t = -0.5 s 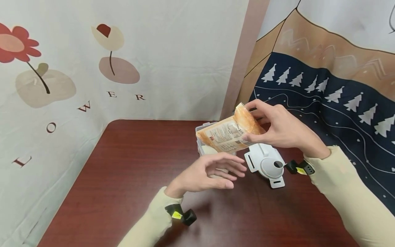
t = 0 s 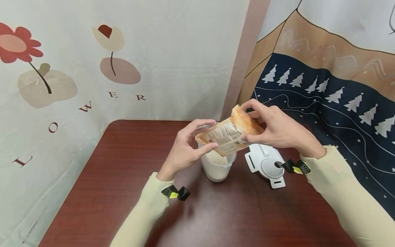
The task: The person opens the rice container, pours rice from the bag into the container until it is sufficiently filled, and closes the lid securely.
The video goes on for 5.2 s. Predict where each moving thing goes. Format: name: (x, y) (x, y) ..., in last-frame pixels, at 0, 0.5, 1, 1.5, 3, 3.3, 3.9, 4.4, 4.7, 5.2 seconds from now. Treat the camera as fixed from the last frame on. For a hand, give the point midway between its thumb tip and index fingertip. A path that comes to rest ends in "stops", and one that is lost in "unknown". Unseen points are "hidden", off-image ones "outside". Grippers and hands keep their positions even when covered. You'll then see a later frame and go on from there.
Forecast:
orange and white rice bag: (228, 134) (228, 134) (230, 134) (229, 129) (222, 121) (222, 121) (224, 119) (224, 127) (222, 129) (218, 127)
left hand: (211, 136) (213, 132) (213, 131) (210, 131) (201, 127) (202, 126) (199, 124) (202, 125) (197, 123) (183, 120)
right hand: (237, 125) (237, 124) (238, 118) (238, 110) (234, 110) (234, 111) (239, 116) (238, 126) (236, 133) (230, 137)

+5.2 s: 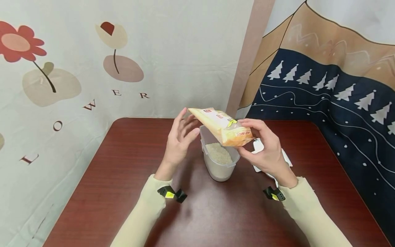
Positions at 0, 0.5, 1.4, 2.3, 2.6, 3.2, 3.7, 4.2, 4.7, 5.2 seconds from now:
orange and white rice bag: (222, 126) (212, 133) (189, 126) (149, 134) (145, 142) (144, 155) stops
left hand: (186, 119) (188, 125) (172, 124) (133, 133) (127, 140) (129, 149) (125, 147) (130, 139) (160, 140) (183, 143)
right hand: (234, 136) (222, 147) (223, 149) (221, 155) stops

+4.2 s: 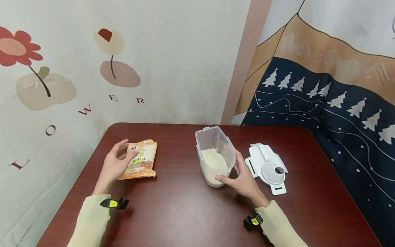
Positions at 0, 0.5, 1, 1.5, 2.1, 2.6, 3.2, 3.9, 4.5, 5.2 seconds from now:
left hand: (126, 144) (156, 145) (179, 148) (194, 150) stops
right hand: (217, 161) (218, 162) (218, 161) (218, 161) (217, 161) (226, 159) (246, 147) (256, 149) (256, 151) (259, 148)

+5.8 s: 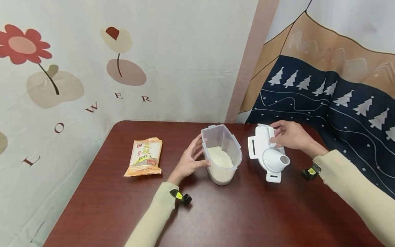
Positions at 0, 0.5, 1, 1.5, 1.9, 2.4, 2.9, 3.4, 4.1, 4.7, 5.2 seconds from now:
white container lid with spout: (269, 151) (266, 145) (259, 139) (246, 140) (233, 144) (224, 148) (222, 149) (221, 148) (221, 146) stops
right hand: (266, 134) (265, 126) (258, 118) (243, 117) (228, 121) (216, 128) (212, 129) (210, 129) (211, 127) (219, 133) (222, 155)

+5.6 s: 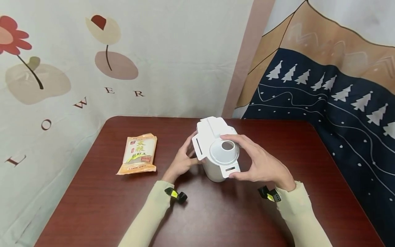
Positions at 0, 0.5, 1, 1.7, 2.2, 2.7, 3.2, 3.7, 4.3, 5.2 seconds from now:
right hand: (221, 157) (220, 157) (220, 156) (220, 155) (219, 156) (218, 154) (222, 153) (229, 154) (231, 154) (236, 150)

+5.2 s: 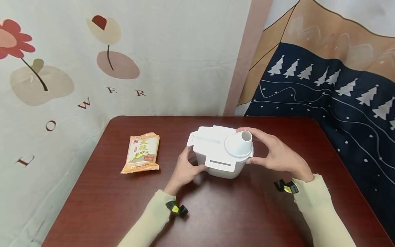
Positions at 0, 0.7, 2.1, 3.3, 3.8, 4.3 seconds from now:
left hand: (198, 153) (196, 147) (193, 142) (195, 141) stops

